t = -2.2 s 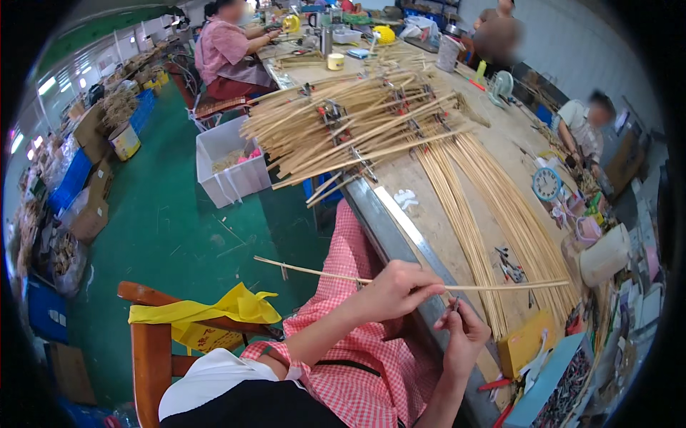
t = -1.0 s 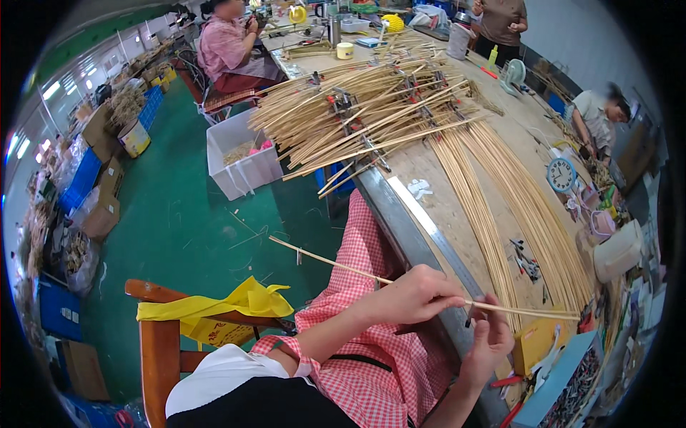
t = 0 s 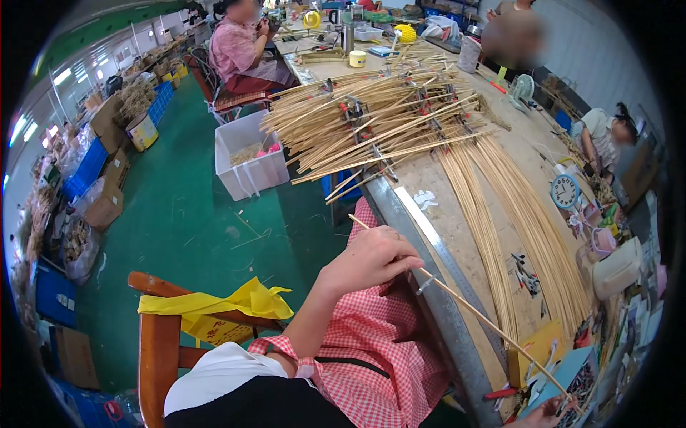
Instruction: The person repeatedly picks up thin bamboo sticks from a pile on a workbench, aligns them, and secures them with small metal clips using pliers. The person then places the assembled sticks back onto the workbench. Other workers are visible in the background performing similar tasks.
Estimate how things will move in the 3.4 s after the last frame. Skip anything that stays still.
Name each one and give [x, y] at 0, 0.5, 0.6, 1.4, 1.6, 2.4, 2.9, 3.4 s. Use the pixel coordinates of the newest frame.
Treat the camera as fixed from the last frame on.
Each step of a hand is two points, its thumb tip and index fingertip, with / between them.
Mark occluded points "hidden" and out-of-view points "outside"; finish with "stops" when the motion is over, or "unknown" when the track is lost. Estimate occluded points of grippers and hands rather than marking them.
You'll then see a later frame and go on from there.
clipped pair of thin bamboo sticks: [463, 303] [391, 154] [394, 122] hidden hidden hidden hidden hidden
left hand: [416, 264]/[414, 259] [361, 163]/[365, 154] [347, 139]/[352, 128] [400, 203]/[408, 194] [421, 244]/[428, 223] [429, 248]/[435, 231] stops
right hand: [568, 408]/[572, 405] [570, 388]/[571, 378] [568, 386]/[571, 375] [471, 342]/[475, 333] [463, 341]/[468, 333] [469, 345]/[474, 336] stops

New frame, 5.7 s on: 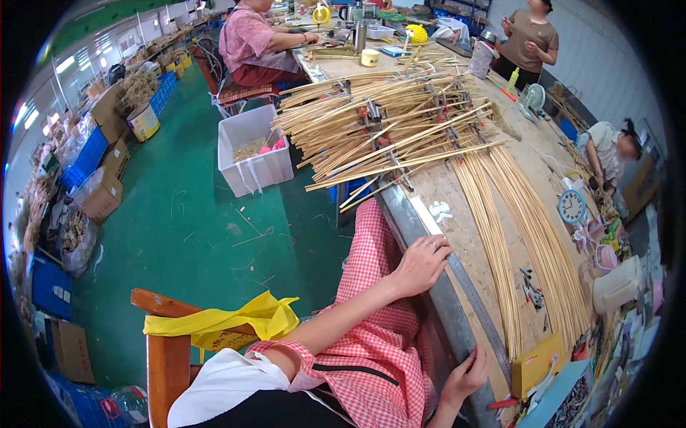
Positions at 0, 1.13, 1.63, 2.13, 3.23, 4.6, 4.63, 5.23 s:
left hand: [447, 261]/[450, 250] [446, 261]/[450, 251] [446, 261]/[449, 252] [445, 262]/[449, 252] [446, 261]/[449, 252] [434, 246]/[439, 235] [434, 245]/[439, 234] [435, 246]/[434, 231]

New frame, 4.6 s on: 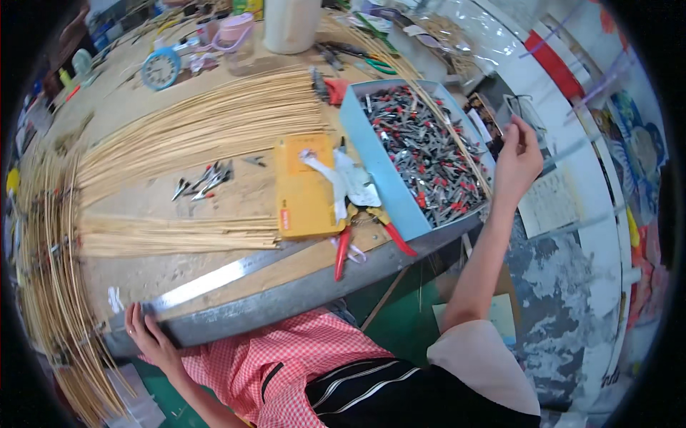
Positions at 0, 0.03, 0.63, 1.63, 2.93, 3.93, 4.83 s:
left hand: [145, 317]/[136, 305] [145, 317]/[136, 304] [146, 313]/[135, 304] [165, 319]/[145, 310] [153, 315]/[139, 307] [148, 311]/[134, 303] [144, 308]/[129, 300]
right hand: [509, 128]/[508, 119] [520, 127]/[520, 120] [529, 139]/[529, 140] [489, 152]/[494, 166] [487, 149]/[492, 161] [479, 144]/[483, 151] [474, 147]/[479, 153]

